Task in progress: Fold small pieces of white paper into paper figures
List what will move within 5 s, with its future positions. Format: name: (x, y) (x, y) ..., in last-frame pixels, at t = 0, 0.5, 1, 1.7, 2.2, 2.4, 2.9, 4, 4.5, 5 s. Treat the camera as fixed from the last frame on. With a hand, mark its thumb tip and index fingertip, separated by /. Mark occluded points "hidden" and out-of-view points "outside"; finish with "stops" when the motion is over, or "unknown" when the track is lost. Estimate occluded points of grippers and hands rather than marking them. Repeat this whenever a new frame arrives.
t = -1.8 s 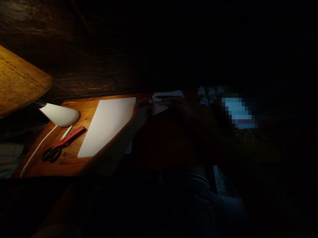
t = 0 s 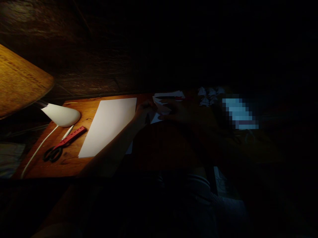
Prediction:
small folded white paper: (160, 110) (170, 97) (165, 101) (161, 102) (160, 106) (161, 107) (162, 107) (164, 112) stops
left hand: (156, 108)/(152, 107) (159, 107)/(155, 104) (160, 105)/(157, 104) (155, 107)/(153, 106) (157, 109)/(158, 109) (158, 110)/(159, 110) (159, 112)/(160, 111) (161, 115)/(160, 114) (160, 116)/(160, 114) (160, 117)/(163, 112)
right hand: (160, 119)/(158, 104) (163, 105)/(170, 100) (161, 106)/(165, 102) (167, 105)/(168, 106) (168, 109)/(167, 108) (167, 109)/(166, 109) (167, 110)/(167, 112) (171, 112)/(166, 113) (168, 113)/(164, 112) (169, 114)/(163, 110)

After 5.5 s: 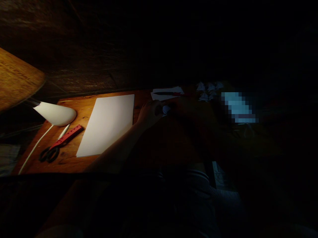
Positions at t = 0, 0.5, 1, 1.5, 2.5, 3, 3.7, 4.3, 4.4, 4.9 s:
small folded white paper: (165, 110) (167, 110) (165, 111) (164, 112) (162, 114) stops
left hand: (160, 113)/(162, 107) (163, 113)/(163, 107) (162, 113)/(164, 108) (161, 114)/(163, 111) (160, 114)/(164, 114) stops
right hand: (170, 111)/(162, 108) (168, 113)/(163, 109) (165, 110)/(165, 108) (165, 114)/(166, 111) (167, 110)/(166, 111) (166, 114)/(164, 110) (167, 115)/(164, 113) stops

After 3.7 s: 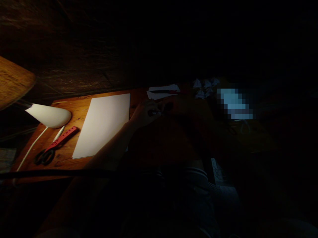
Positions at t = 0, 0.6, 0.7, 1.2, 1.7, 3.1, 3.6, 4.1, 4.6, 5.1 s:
left hand: (160, 114)/(159, 114) (159, 115)/(160, 114) (160, 115)/(160, 114) (156, 114)/(160, 114) (159, 115)/(160, 115) (156, 117)/(166, 117) (154, 118)/(163, 115) (154, 117)/(162, 113) (153, 116)/(160, 116) (153, 116)/(163, 112)

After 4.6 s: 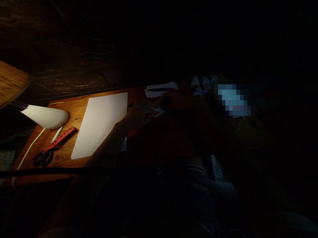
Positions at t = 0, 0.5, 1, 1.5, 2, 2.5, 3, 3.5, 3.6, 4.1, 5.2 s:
left hand: (152, 115)/(158, 114) (152, 115)/(162, 110) (152, 116)/(162, 114) (151, 115)/(161, 109) (150, 114)/(157, 114) (150, 114)/(158, 113) (148, 115)/(153, 119) (152, 116)/(160, 115) (152, 115)/(160, 115) (157, 114)/(157, 109) (154, 108)/(153, 109)

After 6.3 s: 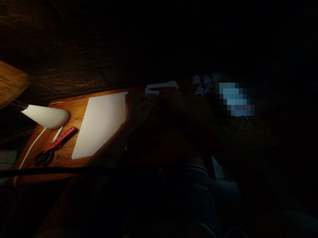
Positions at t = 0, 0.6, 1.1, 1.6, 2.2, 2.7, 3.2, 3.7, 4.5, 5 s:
left hand: (152, 105)/(149, 105) (154, 106)/(151, 105) (154, 106)/(150, 108) (154, 104)/(149, 104) (151, 99)/(146, 100) (143, 97)/(142, 95) (150, 103)/(150, 100) (155, 103)/(151, 102) (153, 99)/(146, 96) (150, 98)/(146, 95)
right hand: (155, 104)/(157, 105) (157, 106)/(157, 106) (157, 107)/(158, 106) (160, 101)/(158, 103) (156, 94)/(157, 97) (157, 97)/(159, 93) (155, 100)/(158, 99) (153, 101)/(157, 95) (154, 103)/(156, 100) (152, 100)/(155, 99)

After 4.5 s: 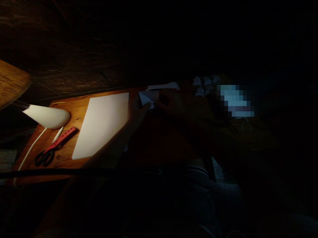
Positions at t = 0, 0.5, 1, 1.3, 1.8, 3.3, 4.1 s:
small folded white paper: (149, 99) (149, 97) (147, 98) (147, 98) (147, 97) (155, 106) (157, 107)
left hand: (154, 100)/(147, 97) (151, 99)/(147, 96) (152, 99)/(146, 96) (151, 101)/(148, 97) (150, 100)/(147, 96) (156, 104)/(151, 102) (155, 103)/(154, 108)

